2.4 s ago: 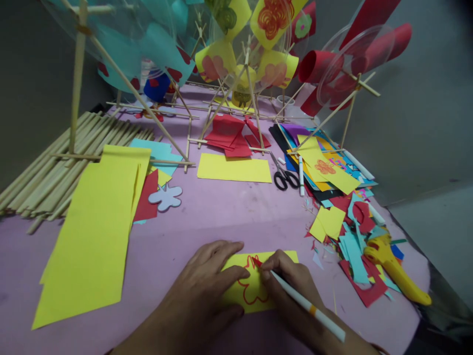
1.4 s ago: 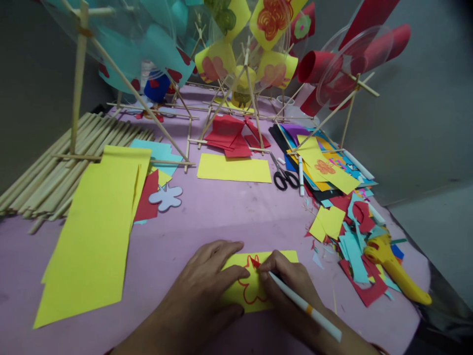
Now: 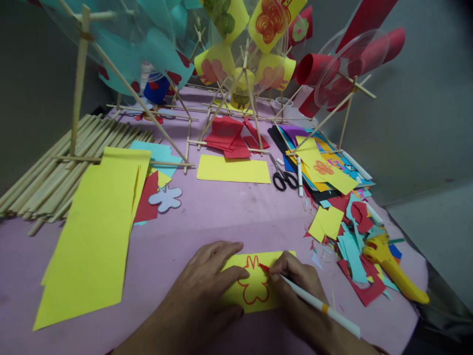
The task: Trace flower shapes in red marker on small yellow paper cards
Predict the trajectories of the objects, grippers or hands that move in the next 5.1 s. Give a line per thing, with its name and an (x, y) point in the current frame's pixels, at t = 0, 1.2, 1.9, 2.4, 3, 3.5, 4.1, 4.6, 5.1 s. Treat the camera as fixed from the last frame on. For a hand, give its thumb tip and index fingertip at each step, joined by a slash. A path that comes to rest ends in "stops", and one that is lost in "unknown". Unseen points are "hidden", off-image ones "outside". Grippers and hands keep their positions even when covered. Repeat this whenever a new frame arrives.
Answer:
white marker with red tip: (309, 299) (306, 297) (307, 299) (315, 294) (327, 293) (323, 294) (320, 301) (317, 300) (321, 302)
right hand: (273, 276)/(274, 284) (271, 275)/(271, 282) (273, 279)/(274, 286) (276, 275)/(281, 283) (285, 270)/(288, 280) (286, 276)/(290, 284) (284, 281)/(287, 287) (283, 280)/(285, 288) (287, 284)/(289, 291)

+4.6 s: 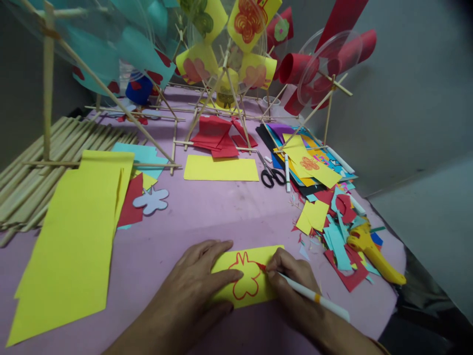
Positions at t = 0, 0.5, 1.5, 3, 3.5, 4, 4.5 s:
white marker with red tip: (303, 291) (306, 293) (304, 291) (288, 301) (285, 302) (282, 305) (280, 309)
left hand: (216, 296)/(241, 280) (216, 296)/(241, 280) (215, 295)/(242, 279) (215, 304)/(236, 264) stops
right hand: (271, 274)/(273, 282) (275, 278)/(277, 285) (271, 274)/(272, 281) (256, 278)/(258, 286) (253, 278)/(255, 285) (252, 278)/(252, 287) (249, 280)/(248, 290)

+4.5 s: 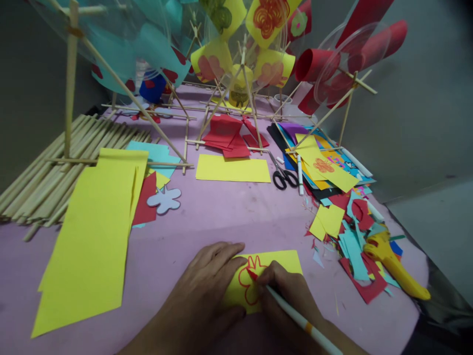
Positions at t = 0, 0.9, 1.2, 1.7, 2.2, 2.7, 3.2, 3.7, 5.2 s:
right hand: (262, 284)/(261, 294) (262, 289)/(257, 299) (261, 290)/(255, 300) (261, 294)/(254, 303) (260, 294)/(255, 307) (265, 299)/(260, 311) (269, 298)/(265, 307) (270, 296)/(269, 306) (270, 295)/(273, 305)

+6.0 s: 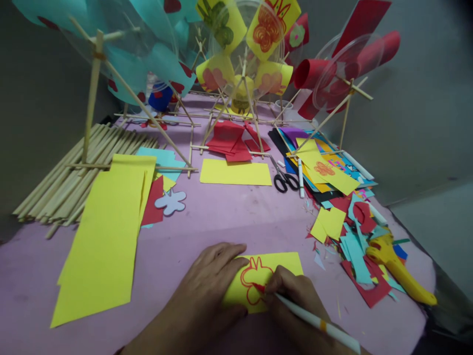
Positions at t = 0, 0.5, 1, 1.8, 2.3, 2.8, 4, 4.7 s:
white marker with red tip: (307, 317) (295, 291) (286, 269) (274, 270) (276, 266) stops
red paper pinwheel on stick frame: (343, 75) (343, 75) (343, 75) (343, 75) (343, 75) (335, 80) hidden hidden
yellow card with red flower drawing: (324, 170) (324, 170) (324, 170) (324, 170) (324, 170) (328, 172) (434, 127) (432, 166)
yellow card with red flower drawing: (307, 146) (307, 146) (307, 146) (307, 146) (307, 146) (307, 146) (307, 146) (326, 208)
left hand: (231, 305)/(250, 269) (237, 293)/(242, 263) (236, 300)/(241, 263) (228, 315)/(255, 275) (234, 251)/(238, 242) (237, 245)/(240, 246) (239, 247)/(242, 243) (379, 203)/(355, 181)

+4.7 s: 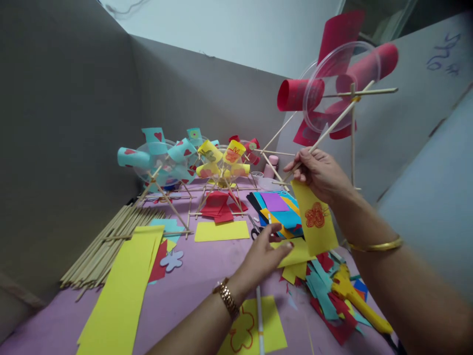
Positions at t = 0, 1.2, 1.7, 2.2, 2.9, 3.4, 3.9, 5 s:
yellow card with red flower drawing: (316, 217) (264, 250) (264, 250) (264, 250) (289, 192) (268, 216) stops
yellow card with red flower drawing: (293, 252) (281, 250) (281, 250) (281, 250) (281, 250) (281, 250) (281, 250) (286, 208)
orange and pink patterned paper with blue balloon: (298, 215) (298, 215) (298, 215) (298, 215) (298, 215) (356, 305) (332, 221) hidden
left hand: (294, 240)/(288, 229) (244, 248)/(243, 242) (228, 265)/(234, 254) (222, 273)/(231, 267) stops

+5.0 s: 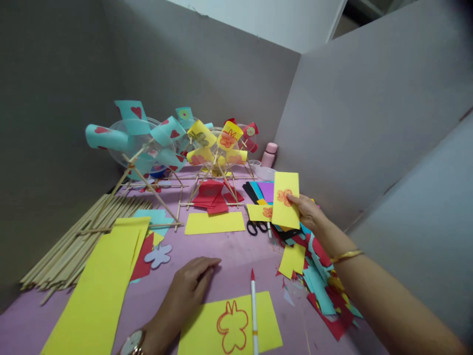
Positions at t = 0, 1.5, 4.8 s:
white marker with red tip: (254, 313) (254, 313) (282, 308)
yellow card with red flower drawing: (286, 200) (269, 215) (269, 215)
right hand: (281, 194)/(279, 196) (274, 229)/(276, 227) (252, 291)/(256, 298)

